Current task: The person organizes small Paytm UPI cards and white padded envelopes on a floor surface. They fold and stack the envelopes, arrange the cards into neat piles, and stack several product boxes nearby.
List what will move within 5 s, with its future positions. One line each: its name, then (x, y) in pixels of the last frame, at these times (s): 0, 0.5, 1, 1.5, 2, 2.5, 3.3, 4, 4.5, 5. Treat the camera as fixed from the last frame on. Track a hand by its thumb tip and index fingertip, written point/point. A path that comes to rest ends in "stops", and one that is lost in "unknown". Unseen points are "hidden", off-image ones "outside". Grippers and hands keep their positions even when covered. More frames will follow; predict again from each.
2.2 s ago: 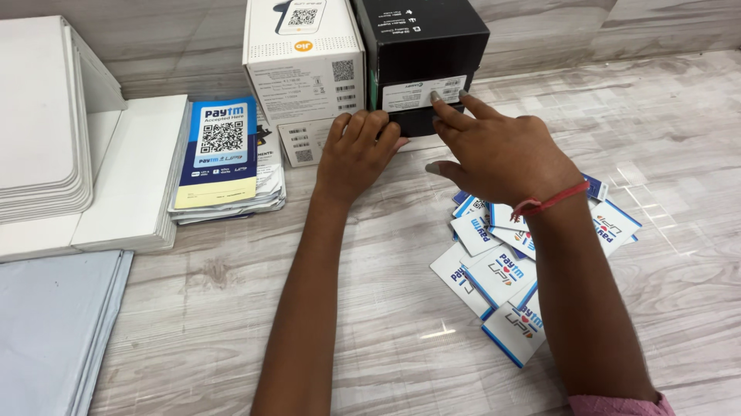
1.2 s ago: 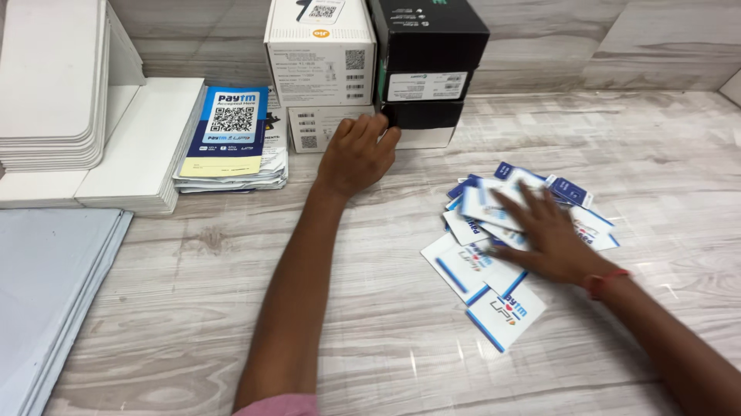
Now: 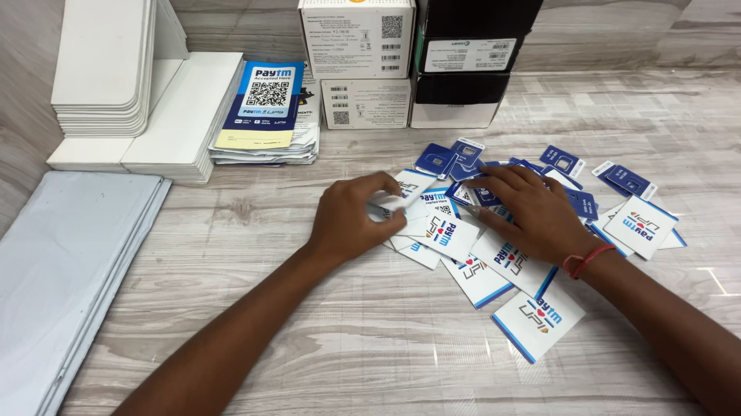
small stack of white Paytm UPI cards: (403, 191) (394, 201) (383, 228) (417, 226) (409, 198) (409, 201) (380, 183) (355, 181) (348, 182) (344, 156)
left hand: (399, 213)/(394, 196) (395, 231)/(390, 198) (376, 265)/(376, 209) (400, 256)/(419, 203) (380, 216)/(399, 181) (374, 224)/(399, 176) (369, 200)/(367, 171) (349, 195)/(335, 164) (351, 192)/(337, 163) (341, 198)/(319, 161)
right hand: (475, 215)/(473, 182) (435, 255)/(430, 219) (445, 248)/(434, 211) (450, 259)/(442, 203) (446, 245)/(449, 179) (433, 262)/(439, 191) (435, 257)/(437, 186) (366, 244)/(393, 155) (349, 228)/(354, 147) (360, 193)/(340, 131)

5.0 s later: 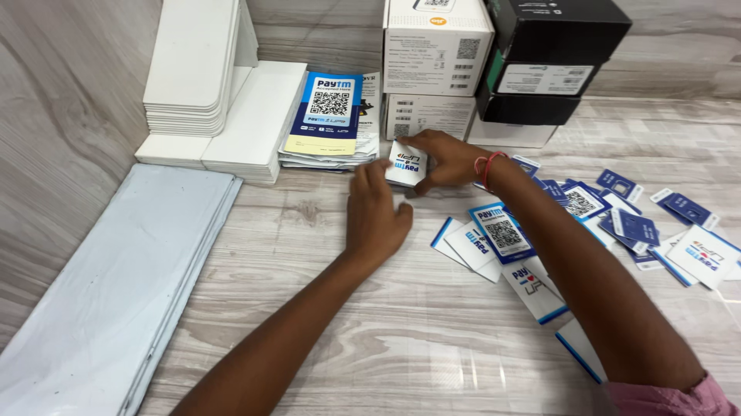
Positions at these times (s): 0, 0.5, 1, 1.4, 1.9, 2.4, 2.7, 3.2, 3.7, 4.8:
small stack of blue Paytm QR cards: (501, 231) (501, 231) (501, 231) (501, 231) (501, 231) (501, 231) (504, 233) (489, 227) (494, 218) (494, 221)
left hand: (403, 203)/(387, 166) (404, 206)/(396, 189) (411, 208)/(402, 184) (418, 207)/(419, 179) (421, 170)/(414, 151) (492, 209)/(471, 173) (512, 271)/(498, 191) (488, 266)/(499, 207) (499, 237)/(479, 207) (483, 214)/(484, 207)
right hand: (418, 200)/(401, 139) (409, 195)/(391, 140) (510, 234)/(500, 194) (520, 230)/(515, 202) (520, 227)/(515, 203) (536, 218)/(528, 197) (534, 224)/(526, 204) (526, 232)/(514, 217) (521, 244)/(512, 207) (525, 218)/(525, 199)

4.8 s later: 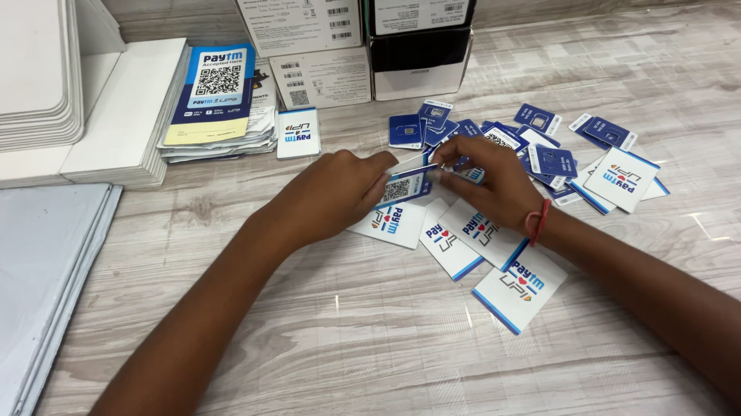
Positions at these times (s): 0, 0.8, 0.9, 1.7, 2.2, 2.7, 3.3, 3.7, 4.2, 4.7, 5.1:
small stack of blue Paytm QR cards: (403, 187) (410, 154) (413, 151) (416, 164) (409, 172) (405, 168) (405, 166) (389, 148) (326, 126) (305, 139) (298, 137)
white and blue Paytm UPI card: (390, 222) (390, 222) (384, 217) (416, 170) hidden hidden hidden hidden hidden hidden hidden
left hand: (386, 182)/(390, 174) (385, 224)/(369, 147) (365, 247)/(371, 178) (387, 189)/(396, 174) (394, 198)/(407, 141) (386, 174)/(409, 147) (369, 181)/(405, 139) (368, 161)/(379, 137) (314, 130)/(318, 113) (260, 144)/(242, 117) (280, 175)/(275, 143)
right hand: (434, 178)/(433, 158) (449, 165)/(451, 147) (452, 161)/(453, 142) (455, 162)/(450, 148) (443, 180)/(438, 167) (444, 178)/(433, 156) (422, 230)/(429, 173) (396, 207)/(417, 131) (325, 181)/(345, 98) (319, 176)/(314, 119) (317, 170)/(308, 114)

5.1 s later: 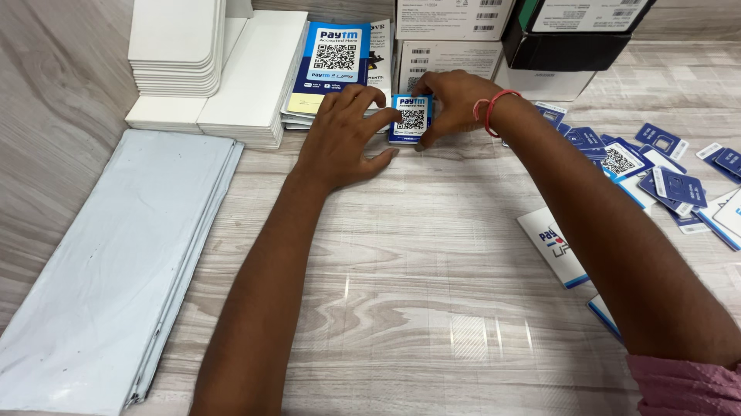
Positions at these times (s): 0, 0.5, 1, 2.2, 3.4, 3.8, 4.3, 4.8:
white and blue Paytm UPI card: (553, 246) (553, 246) (553, 246) (471, 166) (463, 191) (460, 192) (537, 199) (547, 200)
white and blue Paytm UPI card: hidden hidden hidden (511, 197) (546, 167) (541, 170) (545, 184) (545, 158)
white and blue Paytm UPI card: (614, 314) (614, 314) (614, 314) (481, 217) (515, 248) stops
left hand: (392, 152)/(396, 120) (400, 145)/(395, 131) (400, 141)/(394, 132) (404, 134)/(401, 107) (480, 213)/(451, 146) (467, 190)/(454, 153) (504, 188)/(517, 188) (495, 181)/(503, 173)
right hand: (425, 153)/(420, 96) (419, 150)/(416, 85) (435, 162)/(433, 143) (492, 241)/(486, 174) (588, 149)/(565, 136) (587, 146)/(561, 139) (579, 148)/(543, 148) (549, 171)/(546, 145)

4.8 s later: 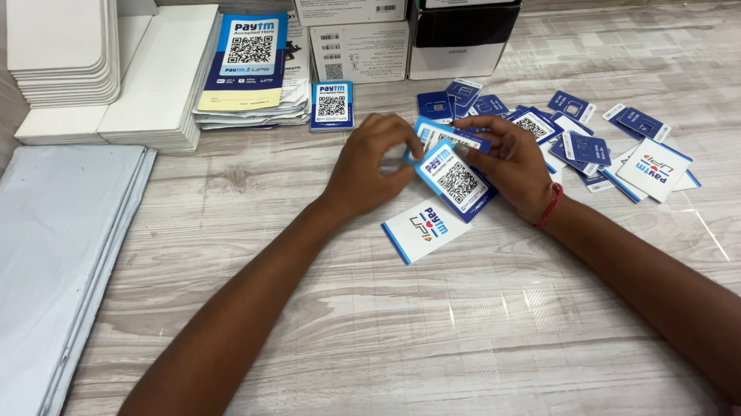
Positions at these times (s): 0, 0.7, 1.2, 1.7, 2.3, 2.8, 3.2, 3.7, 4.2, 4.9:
white and blue Paytm UPI card: (454, 179) (443, 202) (443, 202) (443, 202) (443, 202) (443, 202) (443, 202) (440, 198) (416, 138) (348, 99)
white and blue Paytm UPI card: (449, 139) (426, 144) (431, 141) (330, 99) stops
left hand: (411, 166)/(416, 157) (400, 132)/(399, 116) (448, 190)/(430, 91) (336, 147)/(322, 59) (340, 137)/(336, 116) (336, 130)/(334, 108) (337, 129)/(333, 106) (338, 130)/(334, 105) (349, 136)/(346, 105) (350, 134)/(334, 105)
right hand: (460, 151)/(455, 125) (456, 156)/(453, 137) (454, 168)/(464, 154) (447, 169)/(438, 162) (436, 186)/(429, 176) (482, 268)/(405, 177) (502, 248)/(383, 188) (493, 240)/(396, 184) (420, 145)/(407, 101) (355, 104)/(367, 65)

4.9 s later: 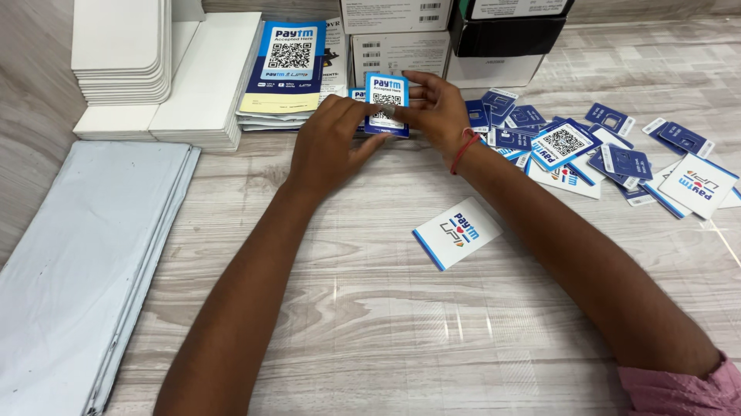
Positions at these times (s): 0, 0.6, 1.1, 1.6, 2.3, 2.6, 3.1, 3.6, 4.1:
white and blue Paytm UPI card: (387, 105) (367, 109) stops
white and blue Paytm UPI card: (456, 233) (456, 233) (456, 233) (456, 233) (432, 214) (434, 210) (390, 135) (391, 123) (383, 121)
left hand: (387, 140)/(373, 111) (371, 131)/(356, 118) (371, 134)/(355, 119) (368, 126)/(358, 91) (371, 126)/(363, 100) (371, 127)/(364, 103) (397, 144)/(386, 110) (394, 131)/(397, 116) (388, 138)/(391, 122)
right hand: (391, 110)/(404, 73) (384, 127)/(385, 106) (385, 141)/(379, 115) (464, 255)/(404, 209) (440, 246)/(386, 202) (440, 241)/(389, 198) (410, 122)/(416, 120) (407, 133)/(420, 117) (412, 131)/(410, 122)

